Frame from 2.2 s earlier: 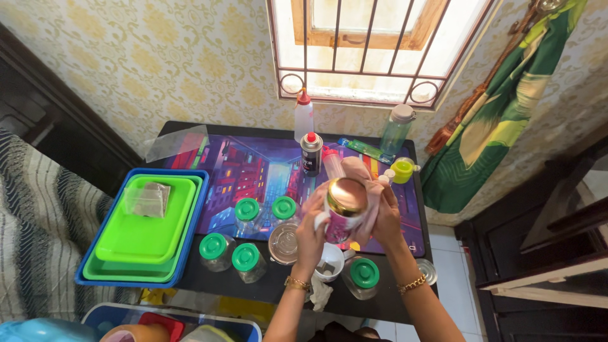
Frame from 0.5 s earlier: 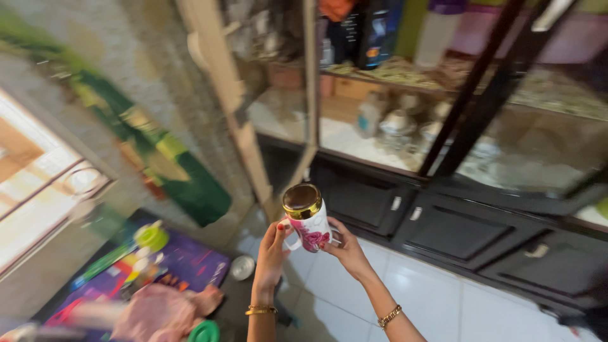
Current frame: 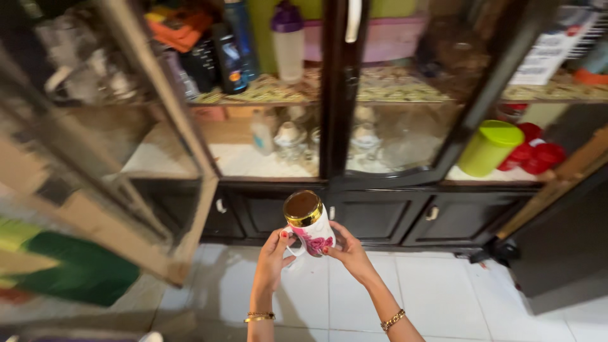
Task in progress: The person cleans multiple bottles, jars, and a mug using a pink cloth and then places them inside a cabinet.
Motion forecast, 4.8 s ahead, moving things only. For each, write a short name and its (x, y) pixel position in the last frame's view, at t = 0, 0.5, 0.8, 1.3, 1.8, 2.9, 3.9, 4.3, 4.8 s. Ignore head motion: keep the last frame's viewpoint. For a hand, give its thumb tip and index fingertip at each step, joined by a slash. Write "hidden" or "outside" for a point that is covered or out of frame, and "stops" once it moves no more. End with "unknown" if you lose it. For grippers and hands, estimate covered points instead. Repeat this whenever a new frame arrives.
white and pink floral mug with gold lid: (310, 223) (359, 220) (350, 214) (297, 185) (275, 161) (276, 153) stops
left hand: (284, 233)/(294, 231) (336, 225)/(341, 231) (330, 218)/(335, 225) (282, 193)/(287, 200) (260, 168)/(260, 173) (269, 157)/(269, 161) (238, 202)/(234, 203) (221, 242)/(217, 243) outside
right hand: (323, 249)/(326, 222) (373, 245)/(375, 221) (363, 235)/(365, 215) (311, 204)/(312, 188) (284, 184)/(286, 167) (284, 175)/(288, 158) (293, 187)/(295, 176) (284, 205)/(282, 193) (244, 249)/(234, 239)

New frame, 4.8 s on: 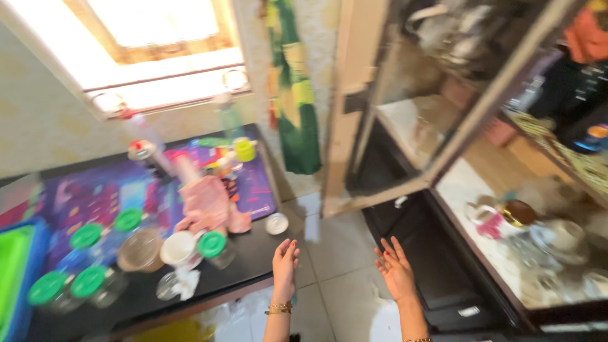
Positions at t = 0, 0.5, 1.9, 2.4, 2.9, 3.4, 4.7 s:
pink cloth: (209, 206) (209, 206) (215, 195) (203, 191) (137, 191) (131, 199) (110, 199)
clear jar with green lid: (98, 286) (98, 286) (108, 273) (109, 266) (98, 212) (108, 208) (122, 219)
left hand: (292, 245)/(290, 240) (203, 270)/(201, 265) (146, 266)/(100, 282) (118, 277)/(101, 278) (148, 217)/(98, 213) (157, 217)/(113, 199) (175, 219)/(152, 199)
right hand: (389, 254)/(391, 237) (303, 237)/(303, 223) (218, 206)/(230, 189) (217, 171)/(208, 171) (159, 195)/(154, 192) (145, 208)/(144, 197) (149, 219)/(149, 217)

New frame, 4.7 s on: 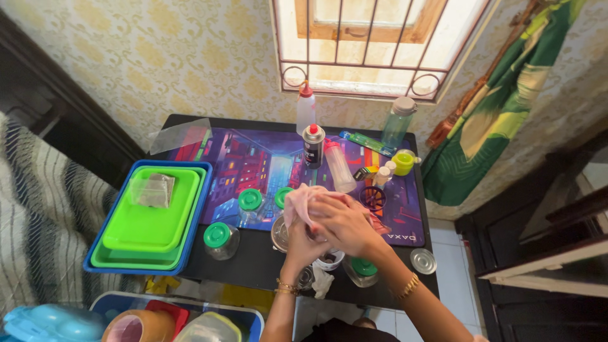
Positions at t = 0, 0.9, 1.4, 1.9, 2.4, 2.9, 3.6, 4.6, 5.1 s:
pink cloth: (309, 206) (350, 246) (350, 261) (353, 254) (345, 248) stops
clear jar with green lid: (309, 228) (348, 194) (367, 198) (401, 222) (468, 274) outside outside outside hidden
left hand: (338, 237)/(319, 205) (351, 208)/(327, 176) (380, 217)/(346, 177) (410, 245)/(381, 196) (464, 294)/(458, 238) outside/(581, 341) outside outside unknown
right hand: (317, 228)/(314, 223) (378, 211)/(365, 195) (364, 236)/(361, 238) (380, 265)/(383, 251) (459, 324)/(487, 310) outside outside outside outside

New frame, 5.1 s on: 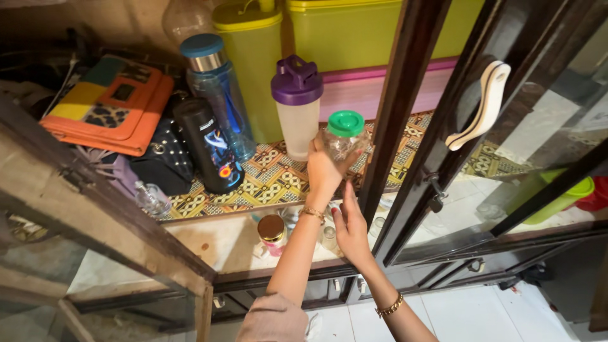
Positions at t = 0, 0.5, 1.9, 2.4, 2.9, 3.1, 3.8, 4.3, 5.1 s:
left hand: (359, 152)/(319, 129) (354, 162)/(321, 135) outside outside unknown
right hand: (336, 209)/(349, 180) (336, 211)/(347, 182) outside outside outside outside outside unknown

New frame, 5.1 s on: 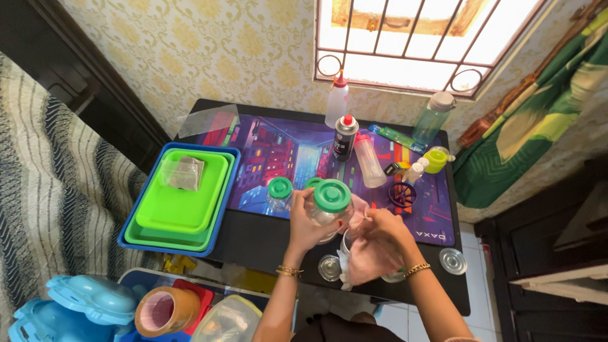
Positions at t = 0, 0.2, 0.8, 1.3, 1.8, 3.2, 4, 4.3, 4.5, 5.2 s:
pink cloth: (371, 249) (363, 215) (339, 183) (337, 200) (335, 203) (350, 221) (352, 224) (353, 231) (356, 233) (352, 224)
clear jar with green lid: (328, 203) (331, 209) (345, 220) (335, 222) (335, 226) (318, 200) (335, 226) (337, 229) (339, 233) (345, 223)
left hand: (341, 221)/(315, 191) (340, 229)/(319, 197) (355, 241)/(338, 201) (346, 235)/(326, 204) (347, 239)/(326, 202) (324, 210)/(320, 203) (348, 243)/(340, 206) (352, 248)/(342, 209) (351, 251)/(340, 210) (347, 244)/(339, 211)
right hand: (370, 228)/(367, 219) (369, 211)/(366, 207) (349, 196)/(352, 180) (351, 220)/(346, 202) (349, 213)/(344, 196) (374, 208)/(368, 200) (360, 227)/(357, 208) (362, 225)/(359, 205) (365, 238)/(361, 213) (368, 219)/(368, 204)

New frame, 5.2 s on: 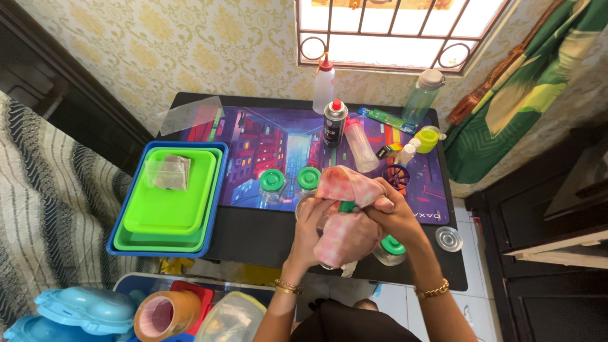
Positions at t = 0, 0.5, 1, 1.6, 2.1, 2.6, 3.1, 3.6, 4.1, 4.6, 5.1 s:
pink cloth: (348, 214) (348, 216) (376, 185) (375, 194) (375, 194) (375, 194) hidden hidden hidden hidden hidden
clear jar with green lid: (340, 215) (341, 216) (331, 220) (353, 225) (445, 277) outside outside outside outside hidden hidden
left hand: (344, 234)/(333, 202) (348, 233)/(343, 201) (323, 236)/(316, 201) (345, 231)/(339, 204) (433, 283)/(435, 250) outside outside outside outside unknown
right hand: (363, 208)/(362, 192) (360, 207)/(362, 192) (399, 180)/(403, 180) (377, 253)/(381, 215) (463, 314)/(478, 281) outside outside outside outside outside outside

